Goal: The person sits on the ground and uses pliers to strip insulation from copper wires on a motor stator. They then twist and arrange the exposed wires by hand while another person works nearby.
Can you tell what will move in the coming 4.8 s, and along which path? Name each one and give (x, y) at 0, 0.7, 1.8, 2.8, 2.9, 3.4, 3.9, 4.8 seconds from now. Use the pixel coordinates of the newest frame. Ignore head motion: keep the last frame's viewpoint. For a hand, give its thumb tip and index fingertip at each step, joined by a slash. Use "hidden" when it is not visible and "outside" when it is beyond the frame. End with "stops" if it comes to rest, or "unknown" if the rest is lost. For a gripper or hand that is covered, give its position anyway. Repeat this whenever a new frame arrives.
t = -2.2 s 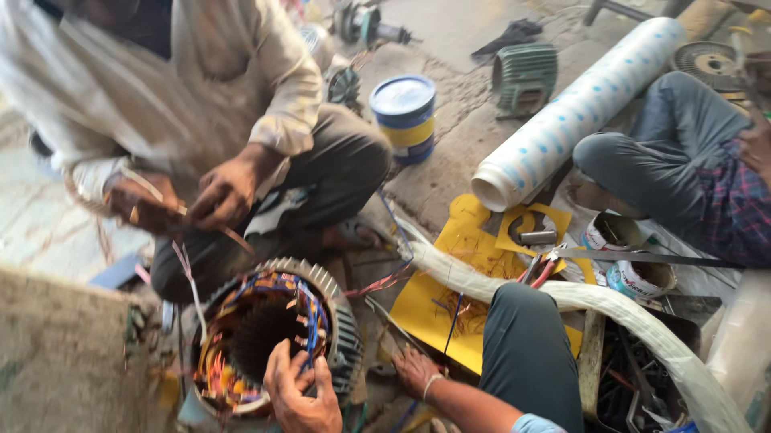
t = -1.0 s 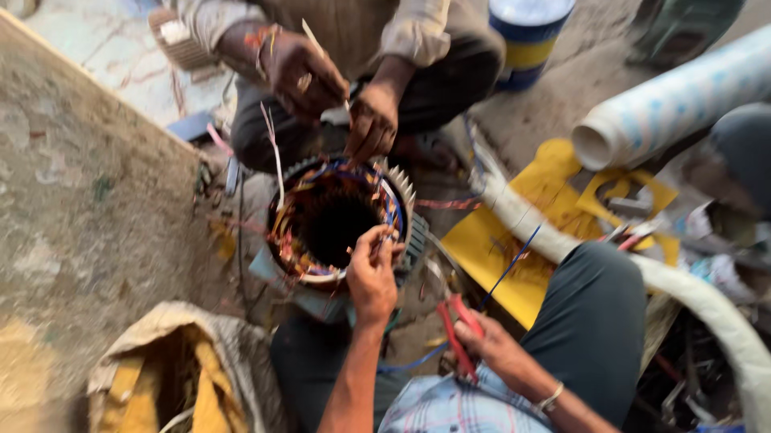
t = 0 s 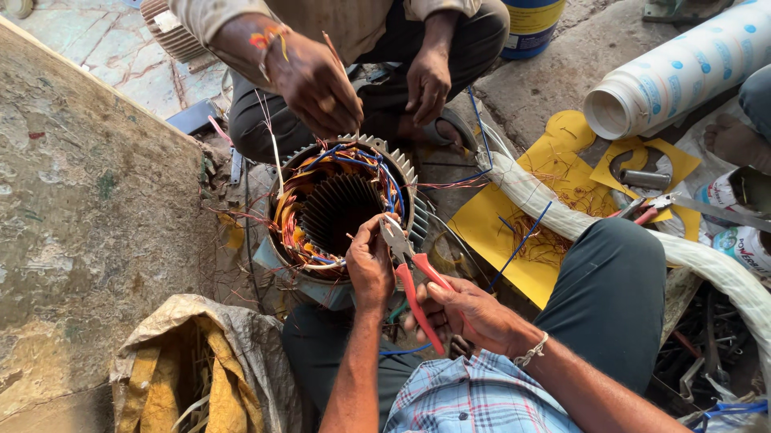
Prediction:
red-handled pliers: (410, 272) (402, 270) (444, 269) (431, 277) stops
left hand: (385, 225)/(393, 216) (380, 236)/(386, 217) (369, 274)/(364, 262) (371, 251)/(369, 244) (374, 251)/(371, 243) (324, 267)/(311, 246) (342, 274)/(323, 265) (341, 233)/(338, 250)
right hand: (435, 284)/(417, 295) (425, 285)/(409, 289) (411, 277)/(414, 289) (416, 254)/(414, 251) (415, 252)/(414, 248) (383, 201)/(386, 200) (432, 228)/(429, 224) (431, 361)/(428, 358)

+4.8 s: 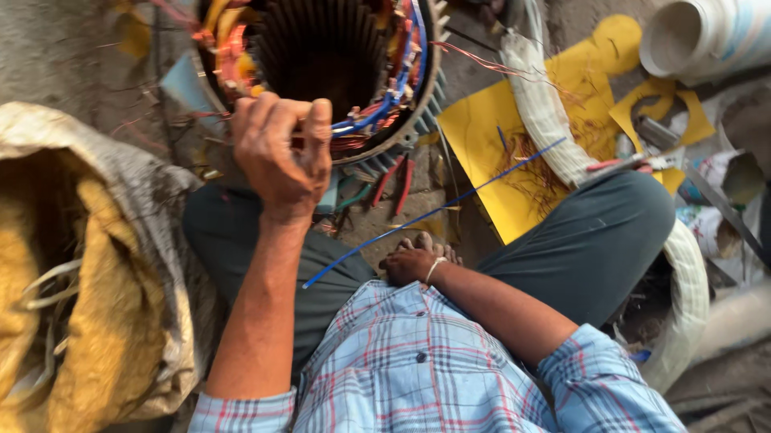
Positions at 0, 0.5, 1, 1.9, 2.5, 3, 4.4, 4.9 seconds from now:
thin blue wire sleeve: (434, 212) (436, 185) (428, 193) stops
left hand: (327, 100)/(311, 124) (329, 89)/(313, 115) (335, 81)/(316, 106) (336, 72)/(315, 96) (324, 86)/(307, 111) (328, 98)/(309, 122) (315, 107)/(299, 130) (266, 153)/(258, 171)
right hand: (380, 274)/(376, 268) (349, 208)/(341, 202) (313, 206)/(293, 185) (335, 181)/(319, 162) (337, 185)/(336, 179) (332, 207)/(327, 206) (363, 198)/(376, 217) (370, 155)/(376, 179)

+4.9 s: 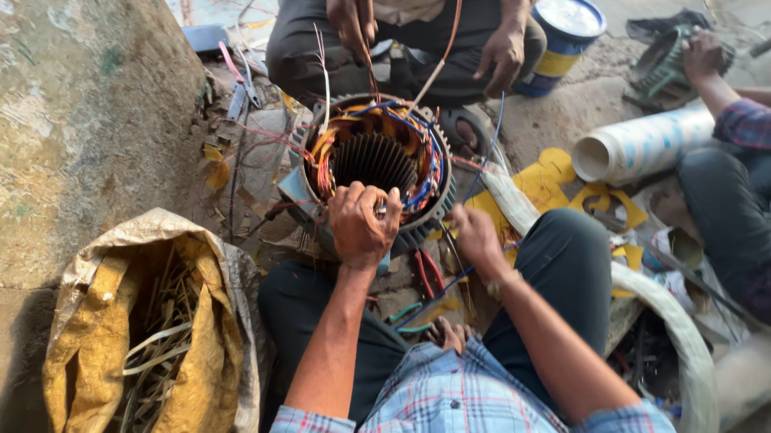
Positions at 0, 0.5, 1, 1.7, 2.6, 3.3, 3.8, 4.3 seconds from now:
long bundle of copper wire strands: (475, 165) (471, 164) (478, 111) (496, 105) (496, 85) (477, 34) (503, 30) (504, 11)
left hand: (397, 187)/(384, 204) (398, 182)/(385, 197) (439, 121)/(443, 118) (462, 120)/(458, 105) (431, 84)/(431, 103) (395, 57)/(388, 45) (412, 34)/(405, 32) (385, 4)/(379, 13)
right hand: (448, 194)/(446, 218) (464, 145)/(460, 149) (480, 86)/(467, 91) (475, 77)/(468, 73) (465, 80)/(458, 90) (463, 47)/(451, 49) (483, 42)/(467, 48) (479, 51)/(466, 60)

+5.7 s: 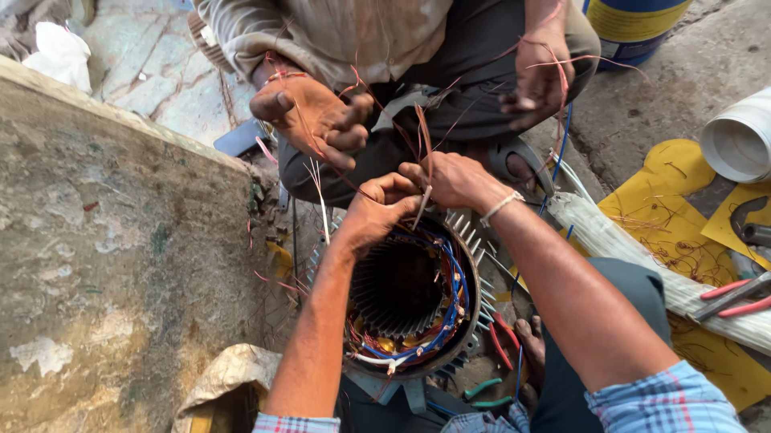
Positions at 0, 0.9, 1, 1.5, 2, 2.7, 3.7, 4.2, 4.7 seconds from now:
thin copper wire strands: (284, 285) (284, 285) (284, 285) (284, 285) (276, 297) (262, 316) (236, 321) (244, 310) (264, 315)
small flat scraper blade: hidden (509, 122) (496, 120) (578, 159) (708, 221) hidden hidden hidden hidden
left hand: (426, 199)/(424, 188) (440, 189)/(431, 172) (436, 185)/(426, 170) (391, 155)/(399, 151) (284, 224)/(299, 218) (223, 353)/(229, 336) (266, 359)/(264, 343) (263, 331)/(237, 311) (270, 328)/(267, 310)
right hand: (397, 178)/(417, 173) (444, 170)/(447, 168) (430, 169)/(434, 165) (529, 33)/(523, 31) (737, 203)/(686, 219) (365, 307)/(364, 284) (298, 324)/(294, 313) (284, 323)/(275, 304) (276, 325)/(273, 304)

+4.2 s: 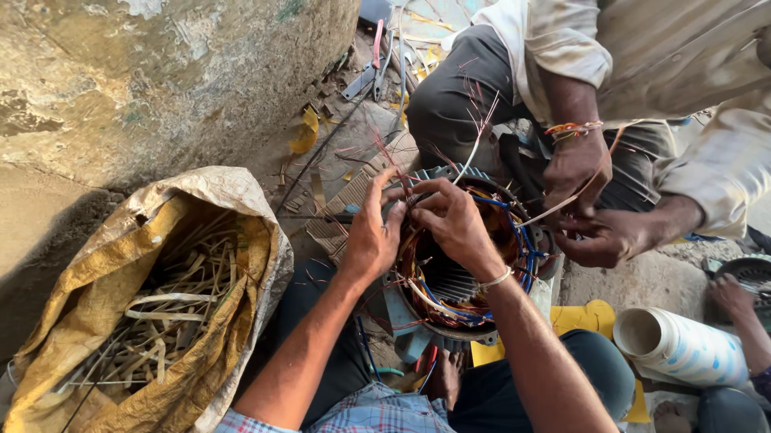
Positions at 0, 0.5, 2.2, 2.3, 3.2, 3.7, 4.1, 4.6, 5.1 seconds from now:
thin copper wire strands: (395, 172) (397, 191) (348, 213) (350, 203) (396, 213) (396, 213) (396, 213) (391, 233) (374, 221)
small flat scraper blade: hidden hidden hidden hidden (454, 418) (470, 417) (470, 431) (467, 420) hidden
left hand: (400, 204)/(392, 167) (394, 205)/(393, 187) (427, 260)/(430, 251) (427, 254)/(428, 248) outside (357, 337)/(360, 324) (418, 300)/(409, 270) (410, 255)/(416, 247) (402, 232)/(398, 224)
right hand: (416, 213)/(415, 191) (417, 210)/(420, 191) outside outside (442, 419)/(425, 430) (466, 416)/(441, 427) (462, 430)/outside (460, 419)/(437, 431) (505, 363)/(490, 350)

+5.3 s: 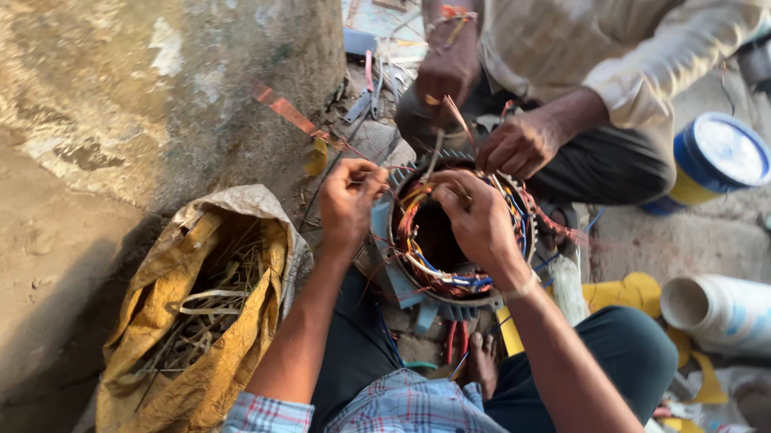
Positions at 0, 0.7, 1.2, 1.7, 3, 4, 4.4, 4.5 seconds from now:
thin copper wire strands: (371, 174) (377, 180) (378, 176) (379, 178) hidden (394, 174) hidden hidden
left hand: (384, 169)/(377, 170) (399, 198)/(396, 188) (397, 191)/(395, 181) (390, 193)/(387, 187) (388, 224)/(391, 206) (365, 248)/(366, 238) (341, 278)/(343, 269) (338, 282)/(339, 274)
right hand: (440, 194)/(434, 184) (403, 183)/(403, 181) (403, 191)/(401, 181) (400, 190)/(399, 183) (395, 256)/(392, 239) (467, 239)/(442, 247) (382, 242)/(377, 234) (391, 230)/(385, 220)

